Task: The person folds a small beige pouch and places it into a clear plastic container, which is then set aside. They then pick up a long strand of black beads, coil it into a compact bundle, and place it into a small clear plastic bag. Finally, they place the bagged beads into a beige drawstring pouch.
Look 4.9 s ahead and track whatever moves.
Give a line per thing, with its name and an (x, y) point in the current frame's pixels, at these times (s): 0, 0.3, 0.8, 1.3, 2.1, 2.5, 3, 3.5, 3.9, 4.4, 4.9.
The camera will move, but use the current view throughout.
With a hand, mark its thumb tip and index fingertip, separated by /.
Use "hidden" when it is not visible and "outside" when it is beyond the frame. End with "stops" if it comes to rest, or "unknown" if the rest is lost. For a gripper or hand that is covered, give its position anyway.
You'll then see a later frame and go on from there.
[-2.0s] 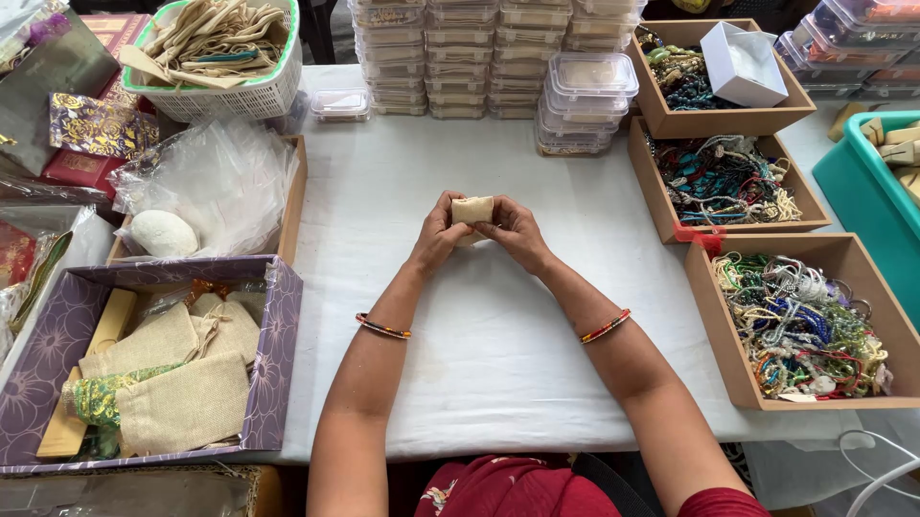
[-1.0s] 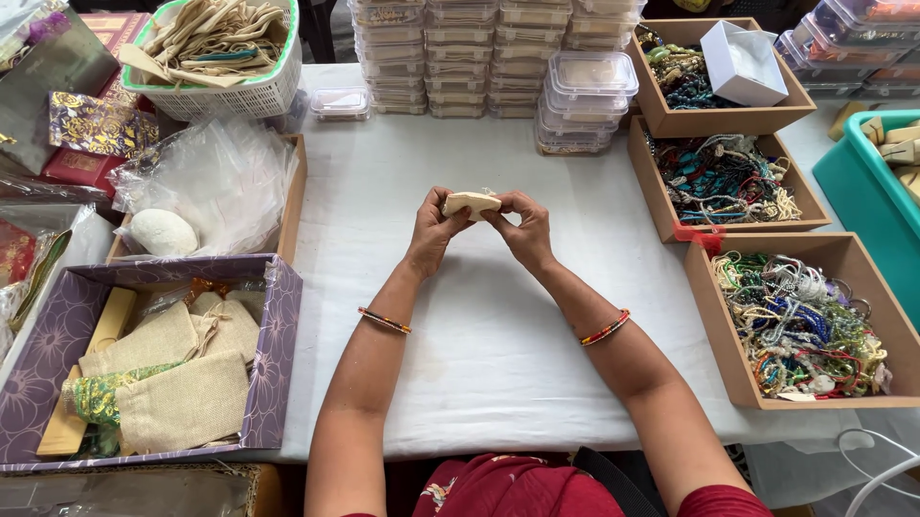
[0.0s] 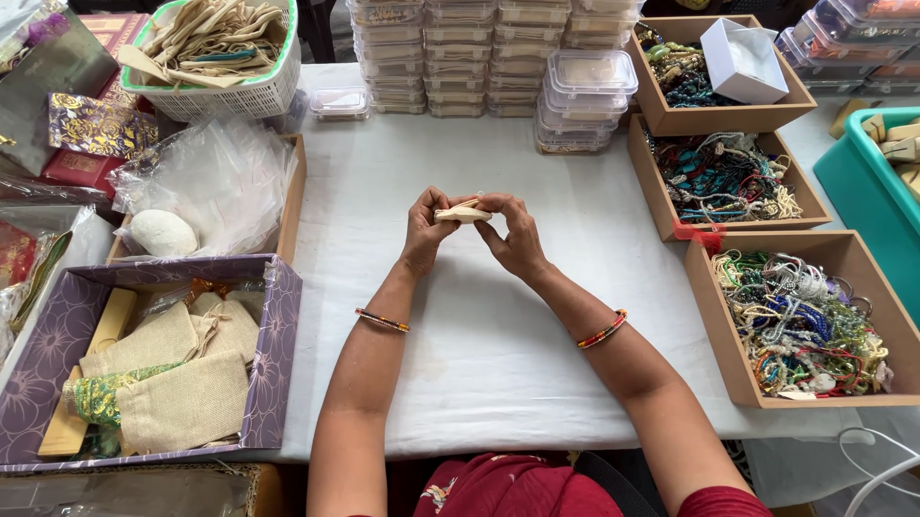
right hand: (477, 222)/(482, 201) (473, 226)/(475, 208) (467, 224)/(492, 183) (471, 221)/(480, 214) (466, 233)/(469, 214) (470, 226)/(477, 215) (471, 224)/(475, 216) (469, 225)/(479, 212) (479, 215)/(463, 218) (477, 217)/(476, 210) (463, 237)/(481, 196)

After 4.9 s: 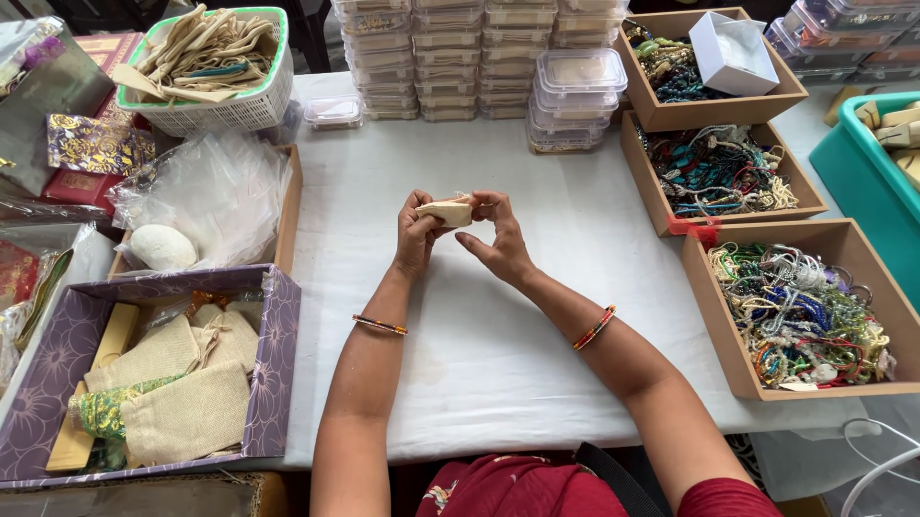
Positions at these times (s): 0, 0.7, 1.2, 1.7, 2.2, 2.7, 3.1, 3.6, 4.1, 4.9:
small beige cloth pouch: (446, 213) (451, 215) (450, 211) (460, 210) (459, 209) (473, 218) (471, 220) (466, 218) stops
left hand: (437, 217)/(429, 206) (442, 220)/(435, 209) (446, 220)/(438, 201) (463, 214)/(465, 201) (461, 214)/(455, 186) (458, 236)/(474, 217) (462, 210)/(466, 215) (457, 207)/(462, 210) (461, 221)/(464, 208) (462, 216)/(446, 186)
right hand: (458, 235)/(474, 194) (461, 228)/(489, 180) (470, 218)/(473, 209) (476, 211)/(474, 204) (507, 187)/(485, 195) (483, 203)/(478, 196) (479, 214)/(474, 201) (483, 219)/(481, 186) (492, 220)/(480, 200) (494, 197)/(496, 175)

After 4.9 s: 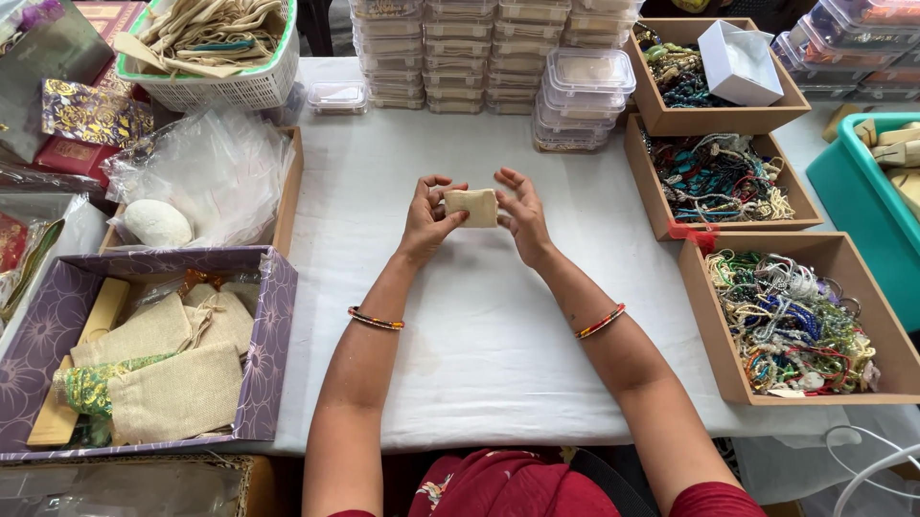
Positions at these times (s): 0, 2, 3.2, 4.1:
small beige cloth pouch: (470, 208) (502, 188) (498, 188) (492, 186)
left hand: (465, 213)/(451, 183) outside outside outside

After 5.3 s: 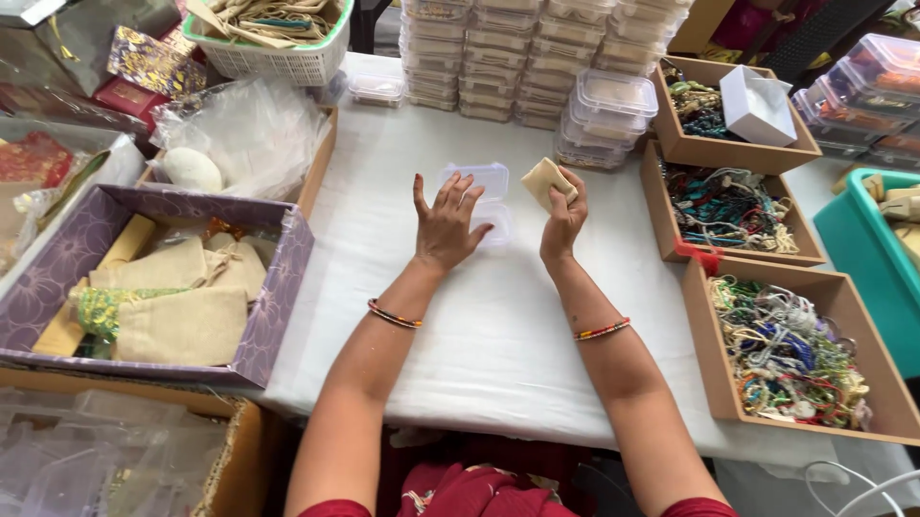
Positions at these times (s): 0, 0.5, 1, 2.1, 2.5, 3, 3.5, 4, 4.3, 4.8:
small beige cloth pouch: (548, 184) (487, 227) (485, 233) (483, 230) (483, 231) (482, 227) (483, 228) (484, 227) (449, 198) hidden
clear plastic hinged container: (479, 205) (472, 212) (478, 209) (483, 230) (483, 230) (482, 227) (482, 227) (483, 227) (449, 198) (413, 159)
left hand: (492, 224)/(481, 191) (497, 263)/(476, 179) (497, 251)/(474, 234) (472, 261)/(480, 226) (470, 263)/(482, 228) (469, 255)/(471, 199) (470, 256)/(471, 219) (469, 250)/(474, 216) (415, 206)/(413, 175) (443, 180)/(411, 151)
right hand: (556, 188)/(561, 169) (487, 226)/(492, 207) (493, 229)/(499, 223) (492, 253)/(498, 230) (496, 258)/(495, 230) (492, 254)/(496, 225) (490, 262)/(494, 229) (492, 256)/(495, 226) (488, 251)/(496, 213) (489, 246)/(497, 230)

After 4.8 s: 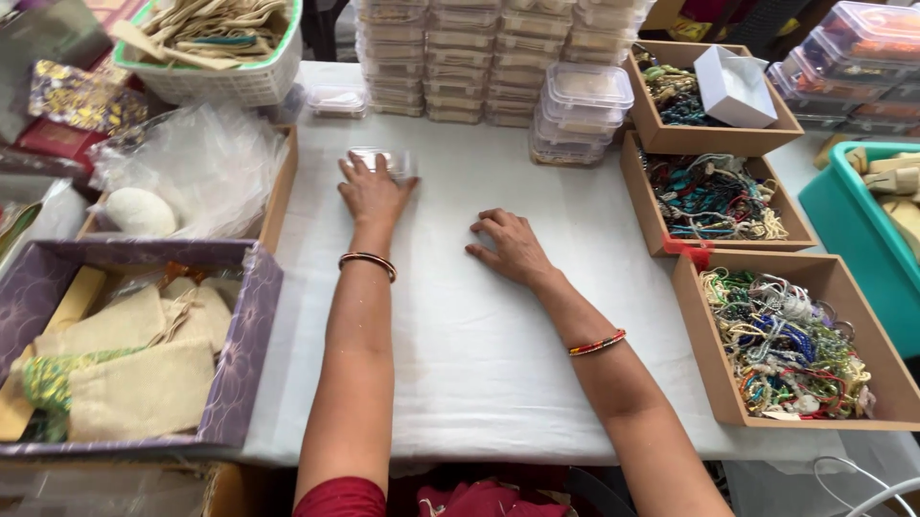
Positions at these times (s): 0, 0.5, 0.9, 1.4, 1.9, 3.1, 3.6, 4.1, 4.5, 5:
clear plastic hinged container: (381, 164) (339, 101) (329, 94) (338, 81) (325, 70) stops
black bead strand: hidden hidden hidden hidden hidden hidden (659, 122) (547, 220) (457, 230) (485, 213)
thin cream string: hidden hidden hidden hidden hidden hidden hidden hidden (630, 180) (610, 198)
left hand: (415, 182)/(379, 154) (361, 124)/(333, 122) (354, 112)/(335, 98) (366, 114)/(349, 86) (462, 232)/(449, 217) (464, 223)/(456, 218) (461, 218)/(453, 211) (444, 192)/(439, 195) (440, 186)/(441, 195) (455, 213)/(454, 210)
right hand: (468, 248)/(475, 230) (466, 254)/(475, 236) (467, 258)/(476, 241) (470, 258)/(479, 241) (466, 235)/(474, 213) (790, 88)/(766, 109) (686, 13)/(644, 30) (551, 213)/(569, 189) (462, 226)/(466, 202) (647, 188)/(634, 184)

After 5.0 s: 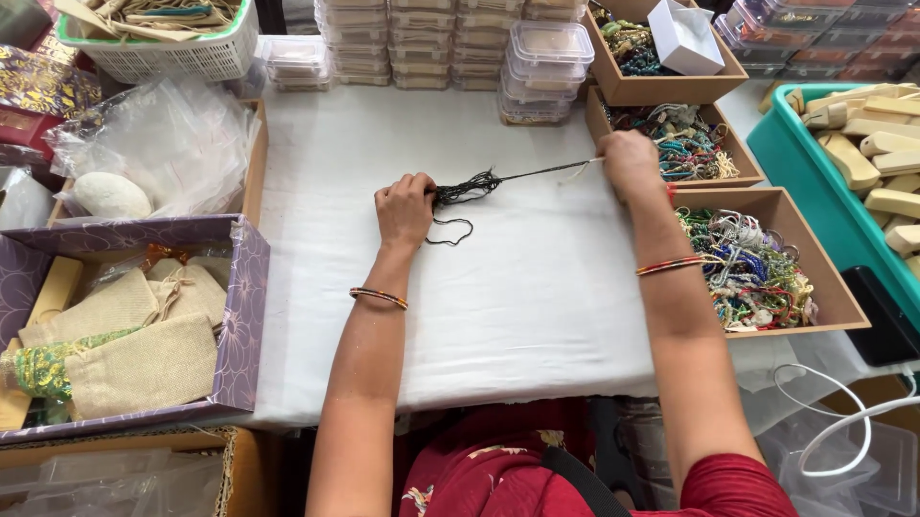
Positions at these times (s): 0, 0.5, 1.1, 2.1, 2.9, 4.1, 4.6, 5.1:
black bead strand: (463, 192) (429, 195) (409, 201) (441, 195) (437, 167) (433, 187) (445, 188) (446, 178)
left hand: (434, 194)/(433, 191) (377, 172)/(370, 162) (365, 192)/(366, 185) (360, 187)/(350, 181) (280, 165)/(260, 158) (365, 185)/(331, 165) (346, 181)/(308, 164) (345, 180)/(311, 164)
right hand: (614, 158)/(601, 155) (697, 131)/(708, 97) (440, 188)/(445, 187) (525, 165)/(527, 160) (580, 143)/(583, 147) (465, 200)/(473, 168) (542, 174)/(554, 164) (554, 158)/(564, 166)

